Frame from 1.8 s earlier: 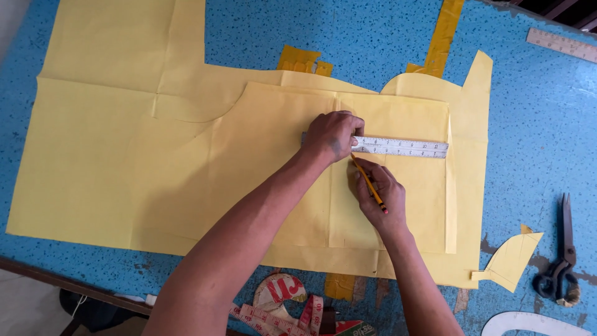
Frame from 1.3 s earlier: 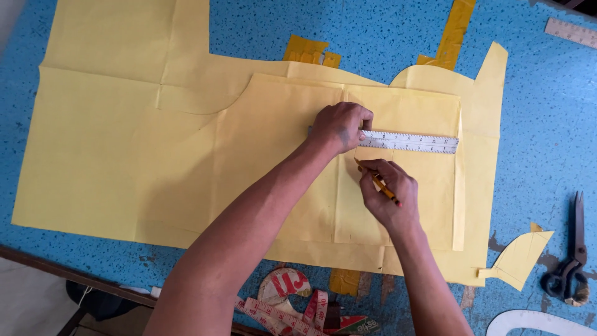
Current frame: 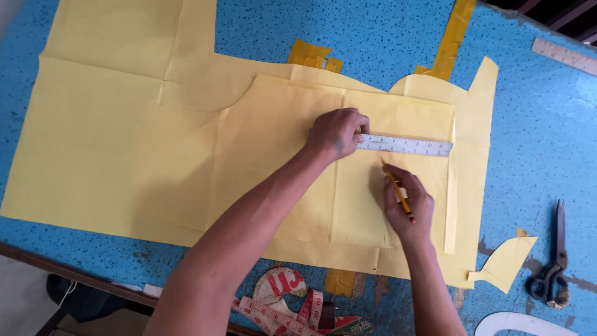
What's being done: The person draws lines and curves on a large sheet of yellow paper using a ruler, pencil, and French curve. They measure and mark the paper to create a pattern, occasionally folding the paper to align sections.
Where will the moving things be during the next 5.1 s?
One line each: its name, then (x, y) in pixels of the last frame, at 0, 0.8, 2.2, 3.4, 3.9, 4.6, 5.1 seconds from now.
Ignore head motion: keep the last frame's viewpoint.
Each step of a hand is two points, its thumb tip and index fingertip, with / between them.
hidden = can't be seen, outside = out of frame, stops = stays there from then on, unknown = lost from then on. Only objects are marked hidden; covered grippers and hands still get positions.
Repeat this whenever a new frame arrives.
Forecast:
short steel ruler: (382, 143) (382, 193) (383, 195) (344, 187) (345, 188) (343, 186) (325, 183)
yellow pencil: (398, 191) (413, 182) (442, 292) (371, 181) (371, 183) (383, 292) (354, 180)
left hand: (360, 139)/(362, 138) (384, 221)/(385, 178) (383, 228)/(387, 178) (345, 217)/(348, 170) (347, 218)/(350, 171) (340, 219)/(347, 170) (325, 213)/(331, 165)
right hand: (392, 180)/(386, 167) (403, 171)/(399, 164) (420, 264)/(411, 251) (365, 176)/(361, 162) (364, 178)/(361, 163) (374, 280)/(361, 264) (346, 176)/(345, 160)

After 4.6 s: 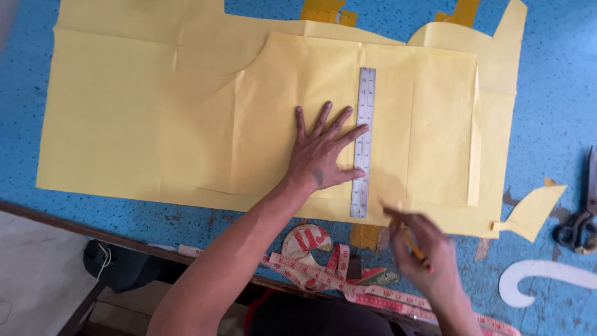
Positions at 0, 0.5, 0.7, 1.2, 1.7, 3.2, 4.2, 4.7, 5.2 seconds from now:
short steel ruler: (363, 143) (344, 141) (344, 142) (346, 140) (345, 141) (333, 159) (335, 158) (337, 156) (343, 150)
yellow pencil: (409, 240) (373, 135) (373, 135) (373, 136) (366, 127) (417, 129) (421, 128) stops
folded yellow paper pattern piece: (351, 119) (351, 119) (351, 119) (351, 119) (351, 119) (361, 117) (361, 112) stops
left hand: (361, 176)/(366, 126) (346, 169)/(349, 121) (347, 170)/(349, 122) (347, 171)/(350, 123) (346, 171)/(349, 123) (316, 183)/(312, 177) (318, 180)/(315, 172) (321, 178)/(318, 169) (325, 173)/(323, 165)
right hand: (400, 229)/(386, 215) (365, 132)/(364, 116) (365, 130)/(362, 115) (366, 133)/(361, 117) (358, 122)/(355, 106) (402, 123)/(395, 107) (405, 122)/(397, 112) stops

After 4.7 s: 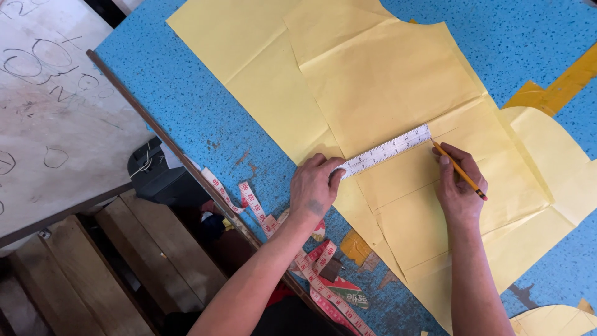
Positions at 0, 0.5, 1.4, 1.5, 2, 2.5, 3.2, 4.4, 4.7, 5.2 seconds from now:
short steel ruler: (367, 160) (375, 157) (377, 157) (377, 157) (379, 157) (432, 197) (460, 177) (467, 226) stops
yellow pencil: (459, 170) (462, 170) (467, 164) (467, 164) (477, 171) (502, 222) (508, 186) (495, 287) (495, 292) (495, 293)
folded yellow paper pattern piece: (408, 131) (408, 131) (408, 131) (408, 131) (408, 131) (429, 136) (429, 133) (433, 132) (434, 136) (434, 136)
left hand: (342, 172)/(344, 163) (349, 169)/(351, 162) (351, 169)/(352, 162) (351, 169)/(352, 162) (351, 170)/(352, 162) (416, 216)/(423, 193) (464, 185)/(505, 152) (476, 238)/(489, 189) stops
right hand: (445, 157)/(442, 146) (448, 155)/(444, 147) (456, 153)/(452, 142) (455, 152)/(450, 141) (468, 161)/(463, 154) (491, 210)/(494, 195) (502, 175)/(517, 163) (490, 277)/(497, 257) (494, 284)/(499, 264) (494, 285)/(498, 264)

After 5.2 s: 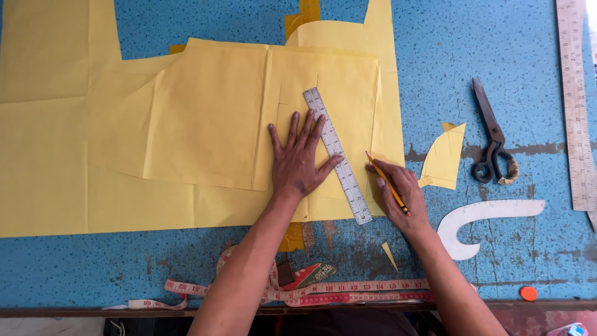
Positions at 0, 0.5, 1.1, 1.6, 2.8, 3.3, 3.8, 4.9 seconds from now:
yellow pencil: (387, 182) (386, 182) (386, 182) (386, 183) (343, 115) (339, 110) (339, 111) (363, 162)
left hand: (344, 158)/(324, 117) (341, 159)/(322, 116) (340, 159)/(322, 116) (341, 160)/(322, 116) (340, 157)/(320, 116) (340, 156)/(321, 116) (340, 157)/(321, 115) (342, 170)/(321, 116)
right hand: (380, 179)/(373, 161) (378, 180)/(372, 161) (378, 180)/(372, 162) (378, 179)/(373, 161) (334, 114)/(331, 100) (331, 108)/(326, 95) (332, 111)/(328, 98) (349, 159)/(345, 152)

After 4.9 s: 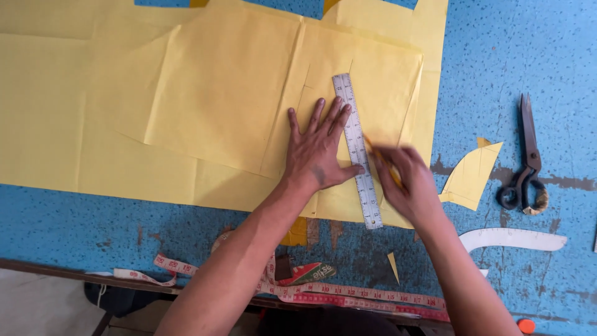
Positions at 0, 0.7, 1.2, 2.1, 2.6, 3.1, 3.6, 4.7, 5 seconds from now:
short steel ruler: (357, 149) (338, 170) (312, 139) (312, 135) (286, 148) (283, 145) (282, 145) (323, 124) (323, 123)
yellow pencil: (387, 165) (389, 202) (348, 150) (353, 163) (349, 112) (349, 115) (350, 115) (380, 147) (380, 148)
folded yellow paper pattern piece: (278, 96) (285, 138) (286, 141) (284, 138) (275, 101) (275, 102) (276, 104) (275, 117) (274, 115)
left hand: (361, 170)/(348, 106) (345, 184)/(318, 125) (320, 154)/(290, 98) (319, 150)/(289, 95) (289, 165)/(288, 99) (282, 163)/(286, 96) (283, 163)/(286, 96) (313, 134)/(285, 116) (315, 131)/(287, 115)
right hand: (373, 160)/(369, 151) (381, 207)/(381, 181) (340, 150)/(334, 134) (338, 160)/(331, 146) (340, 116)/(340, 91) (340, 117)/(340, 93) (339, 118)/(340, 93) (372, 150)/(365, 138) (372, 150)/(365, 138)

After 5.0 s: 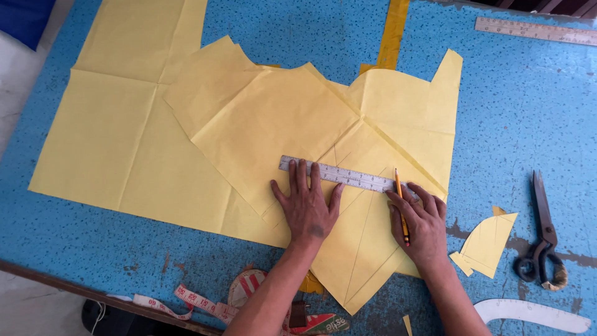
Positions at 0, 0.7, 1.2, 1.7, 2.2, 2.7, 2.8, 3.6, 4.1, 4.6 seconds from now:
short steel ruler: (349, 177) (349, 177) (350, 177) (351, 177) (353, 177) (415, 171) (436, 173) (461, 170) (465, 180) (465, 180)
yellow pencil: (401, 206) (401, 206) (401, 199) (368, 166) (399, 185) (456, 206) (469, 215) (500, 219) (521, 230) (366, 193)
folded yellow paper pattern piece: (306, 166) (306, 166) (306, 166) (306, 166) (306, 166) (306, 166) (306, 166) (289, 160) (341, 164) (260, 185)
small curved yellow paper cutout: (488, 244) (488, 244) (488, 244) (488, 244) (488, 244) (505, 233) (517, 245) (537, 243) (480, 254) (480, 254)
left hand: (342, 184)/(317, 166) (343, 181)/(315, 166) (345, 181)/(316, 166) (348, 179)/(317, 167) (347, 181)/(318, 167) (337, 181)/(310, 163) (338, 185)/(312, 164) (358, 240)/(347, 212) (228, 156)/(225, 144) (140, 198)/(135, 200)
right hand: (393, 207)/(387, 196) (393, 207)/(388, 195) (396, 199)/(387, 182) (356, 164)/(344, 164) (388, 197)/(388, 177) (431, 211)/(449, 202) (450, 210)/(462, 213) (475, 213)/(492, 212) (488, 229)/(515, 204) (352, 204)/(358, 178)

